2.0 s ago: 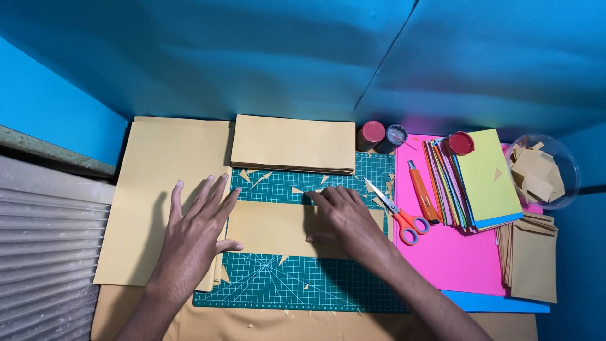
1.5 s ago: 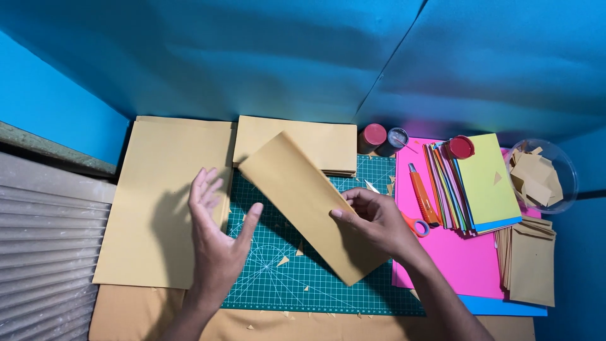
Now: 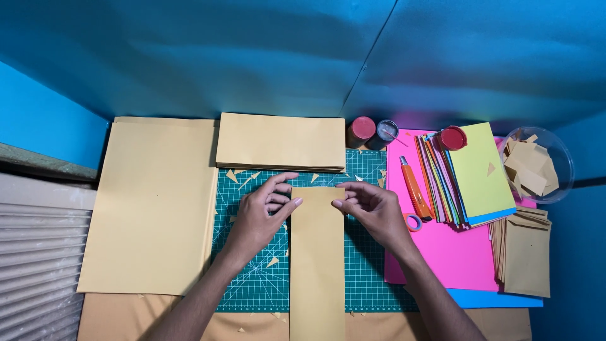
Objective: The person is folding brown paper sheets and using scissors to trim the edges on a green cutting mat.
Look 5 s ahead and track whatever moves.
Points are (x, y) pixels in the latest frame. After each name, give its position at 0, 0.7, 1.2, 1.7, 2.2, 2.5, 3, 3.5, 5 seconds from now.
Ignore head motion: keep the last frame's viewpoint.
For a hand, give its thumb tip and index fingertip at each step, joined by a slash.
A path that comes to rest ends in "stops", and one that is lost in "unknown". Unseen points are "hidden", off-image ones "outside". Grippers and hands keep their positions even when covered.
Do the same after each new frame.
left hand: (297, 201)/(293, 175) (295, 200)/(300, 194) (286, 203)/(297, 199) (289, 207)/(296, 204) (290, 211)/(294, 207) (287, 212)/(293, 207) (330, 234)/(331, 203) (296, 225)/(297, 196) (309, 203)/(309, 197)
right hand: (336, 204)/(338, 186) (338, 202)/(331, 196) (341, 199)/(332, 199) (342, 210)/(333, 207) (339, 213)/(332, 208) (343, 215)/(333, 208) (345, 218)/(333, 210) (345, 220)/(331, 211) (339, 205)/(334, 202)

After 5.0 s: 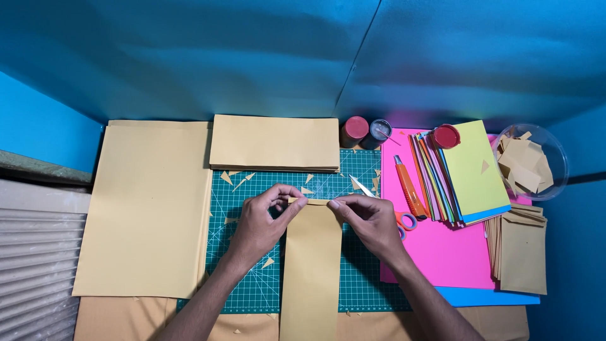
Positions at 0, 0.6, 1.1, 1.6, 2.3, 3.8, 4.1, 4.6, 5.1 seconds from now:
left hand: (303, 203)/(304, 197) (314, 208)/(316, 203) (300, 206)/(306, 204) (323, 221)/(321, 205) (301, 217)/(303, 198) (296, 213)/(296, 202) (299, 213)/(300, 202) (314, 219)/(314, 204) (296, 208)/(296, 206)
right hand: (333, 205)/(328, 201) (336, 206)/(331, 203) (341, 205)/(335, 206) (336, 209)/(330, 212) (340, 208)/(335, 209) (333, 221)/(335, 195) (336, 214)/(335, 201) (331, 215)/(330, 205) (330, 213)/(330, 202)

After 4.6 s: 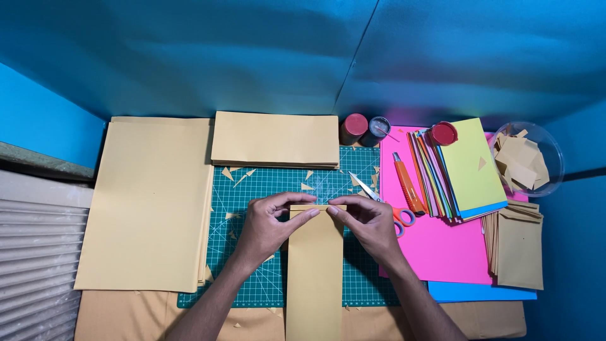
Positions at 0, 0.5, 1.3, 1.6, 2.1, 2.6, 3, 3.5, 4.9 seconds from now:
folded brown paper sheet: (315, 274) (314, 273) (308, 276) (309, 277) (312, 274) (291, 263) (303, 254) (305, 268) (295, 211)
left hand: (314, 213)/(314, 198) (296, 203)/(296, 202) (314, 216)/(316, 210) (310, 215)/(310, 212) (297, 212)/(294, 210) (300, 226)/(295, 201) (300, 221)/(296, 190) (312, 221)/(308, 179) (226, 207)/(220, 194)
right hand: (331, 210)/(330, 200) (329, 208)/(330, 198) (322, 214)/(321, 204) (323, 214)/(321, 206) (327, 212)/(325, 198) (341, 202)/(337, 198) (368, 198)/(372, 183) (339, 198)/(335, 191) (338, 208)/(342, 183)

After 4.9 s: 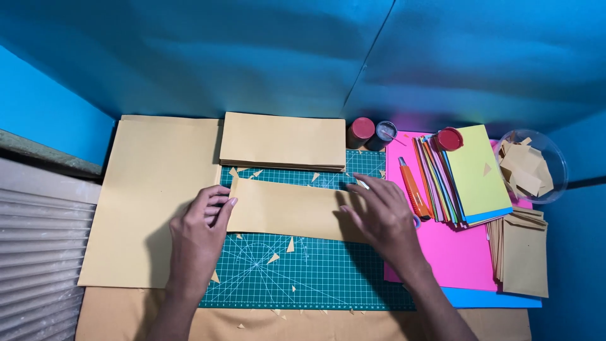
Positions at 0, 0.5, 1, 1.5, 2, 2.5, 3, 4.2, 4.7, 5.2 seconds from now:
left hand: (235, 205)/(229, 192) (238, 222)/(234, 193) (223, 229)/(230, 190) (224, 229)/(230, 190) (224, 228)/(230, 190) (250, 218)/(230, 189) stops
right hand: (346, 209)/(350, 184) (280, 245)/(276, 205) (305, 214)/(299, 184) (303, 207)/(299, 181) (305, 193)/(300, 177) (296, 224)/(299, 192) (297, 223)/(292, 192) (297, 221)/(292, 191) (296, 222)/(292, 192) (338, 223)/(342, 189)

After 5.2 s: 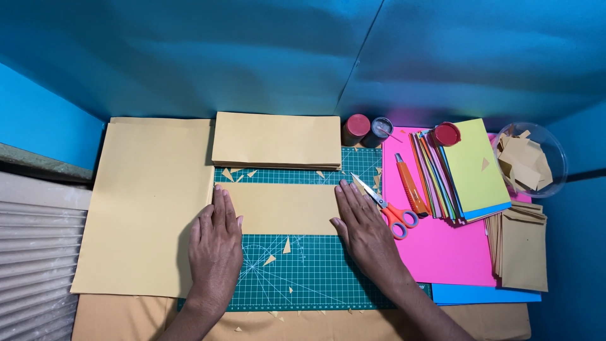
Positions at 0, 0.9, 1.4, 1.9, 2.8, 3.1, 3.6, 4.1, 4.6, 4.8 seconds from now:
left hand: (241, 219)/(223, 190) (241, 220)/(223, 190) (240, 220)/(224, 192) (222, 224)/(234, 188) (327, 215)/(332, 193) (327, 215)/(331, 193) (328, 215)/(331, 193) (327, 216)/(331, 193) (328, 215)/(331, 193) (326, 213)/(330, 185)
right hand: (333, 223)/(337, 188) (342, 235)/(345, 190) (348, 235)/(344, 192) (347, 234)/(343, 191) (347, 234)/(347, 187) (346, 205)/(353, 181) (351, 194)/(351, 187) (349, 214)/(363, 197) (348, 214)/(365, 197) (344, 218)/(358, 200)

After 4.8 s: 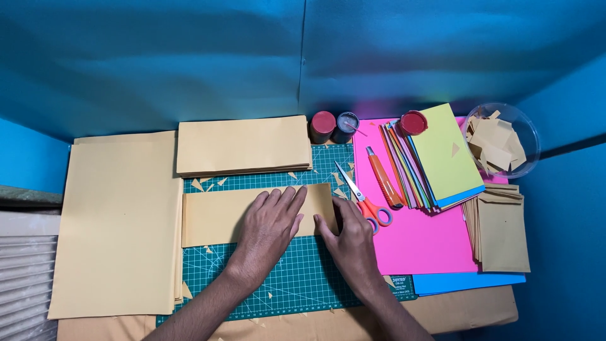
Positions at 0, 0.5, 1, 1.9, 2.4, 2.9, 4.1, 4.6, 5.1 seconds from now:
folded brown paper sheet: (259, 215) (248, 216) stops
left hand: (301, 215)/(302, 186) (297, 203)/(296, 191) (306, 191)/(298, 189) stops
right hand: (317, 218)/(330, 198) (312, 236)/(314, 197) (321, 232)/(304, 196) (306, 238)/(308, 222) (307, 239)/(305, 221) (308, 244)/(306, 226) (312, 245)/(308, 230) (306, 237)/(311, 230) (307, 239)/(307, 222)

